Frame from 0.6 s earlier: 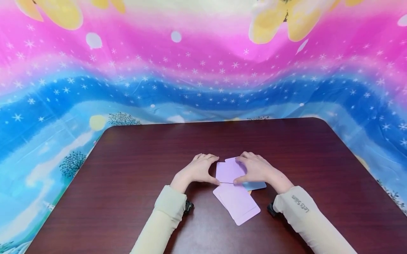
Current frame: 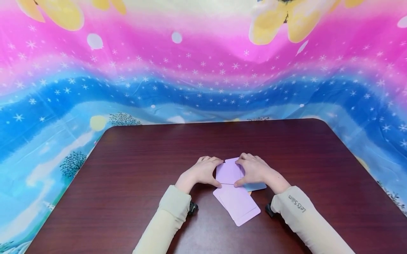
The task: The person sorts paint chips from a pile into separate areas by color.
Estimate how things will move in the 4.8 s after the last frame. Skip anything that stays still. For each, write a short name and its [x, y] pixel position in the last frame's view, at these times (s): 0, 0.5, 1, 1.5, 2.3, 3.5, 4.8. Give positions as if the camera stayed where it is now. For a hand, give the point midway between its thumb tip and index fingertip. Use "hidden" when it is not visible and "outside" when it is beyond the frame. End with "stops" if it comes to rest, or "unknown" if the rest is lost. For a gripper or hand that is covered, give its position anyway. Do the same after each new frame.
light purple square paint chip: [228, 174] [228, 174] [223, 171] [213, 166] [202, 158] [197, 152] [195, 151]
left hand: [225, 174] [226, 173] [221, 171] [210, 167] [200, 160] [196, 155] [193, 155]
right hand: [237, 175] [237, 176] [232, 173] [222, 168] [211, 159] [205, 154] [203, 151]

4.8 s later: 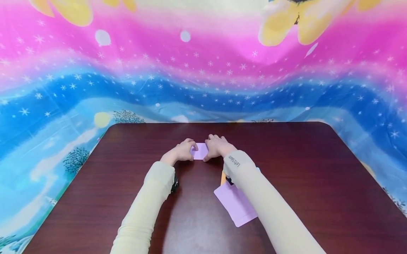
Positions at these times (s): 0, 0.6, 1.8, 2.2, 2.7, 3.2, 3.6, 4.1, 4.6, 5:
light purple square paint chip: [238, 169] [238, 169] [238, 169] [242, 168] [241, 168] [238, 167] [232, 165] [224, 165] [218, 168] [213, 169]
left hand: [196, 155] [202, 152] [230, 164] [236, 167] [237, 169] [236, 168] [229, 167] [220, 166] [214, 168] [209, 170]
right hand: [207, 152] [212, 150] [239, 159] [246, 167] [245, 167] [241, 167] [235, 166] [230, 167] [224, 171] [219, 172]

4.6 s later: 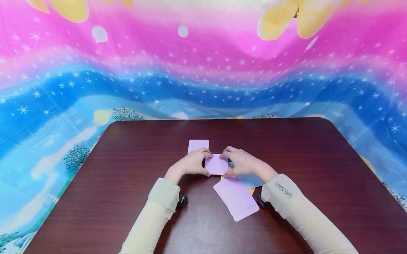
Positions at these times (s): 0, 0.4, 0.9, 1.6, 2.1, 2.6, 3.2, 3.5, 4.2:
light purple square paint chip: [217, 164] [212, 165] [205, 161] [200, 150] stops
left hand: [214, 165] [209, 167] [202, 162] [198, 151] [196, 149] [195, 150] [196, 150] [199, 150] [208, 155]
right hand: [224, 167] [219, 168] [212, 163] [207, 152] [205, 150] [205, 150] [205, 150] [207, 150] [217, 156]

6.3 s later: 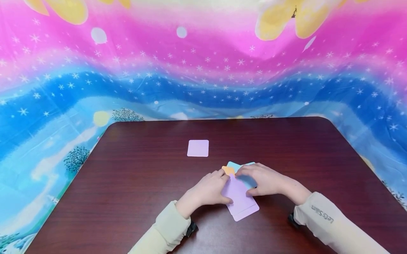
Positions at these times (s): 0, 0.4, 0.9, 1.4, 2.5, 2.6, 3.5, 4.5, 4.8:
light purple square paint chip: [239, 198] [239, 197] [239, 197] [237, 191] [218, 175] [216, 174] [206, 158] [200, 150] [199, 149]
left hand: [232, 192] [233, 196] [233, 200] [231, 195] [215, 175] [213, 173] [202, 160] [197, 153] [196, 151]
right hand: [243, 185] [246, 193] [246, 195] [243, 190] [226, 176] [225, 174] [215, 159] [209, 152] [207, 150]

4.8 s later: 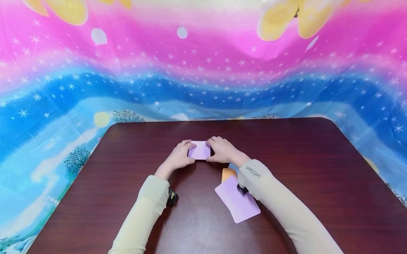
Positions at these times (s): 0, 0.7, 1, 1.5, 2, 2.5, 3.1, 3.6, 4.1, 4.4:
left hand: [197, 153] [196, 151] [196, 151] [197, 151] [197, 151] [198, 153] [200, 156] [205, 159] [211, 163] [215, 165]
right hand: [208, 152] [207, 150] [207, 150] [207, 152] [209, 151] [214, 151] [220, 155] [225, 159] [229, 163] [233, 165]

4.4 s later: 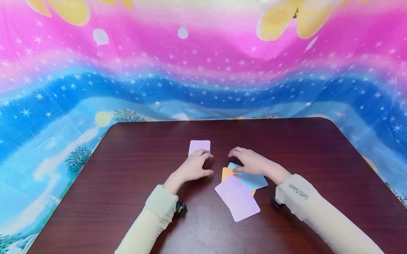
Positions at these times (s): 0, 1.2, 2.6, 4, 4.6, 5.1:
light purple square paint chip: [244, 205] [244, 205] [242, 205] [229, 183] [217, 172] [211, 166]
left hand: [215, 164] [225, 179] [234, 202] [223, 184] [212, 172] [206, 167]
right hand: [233, 164] [244, 180] [251, 202] [236, 183] [229, 173] [223, 167]

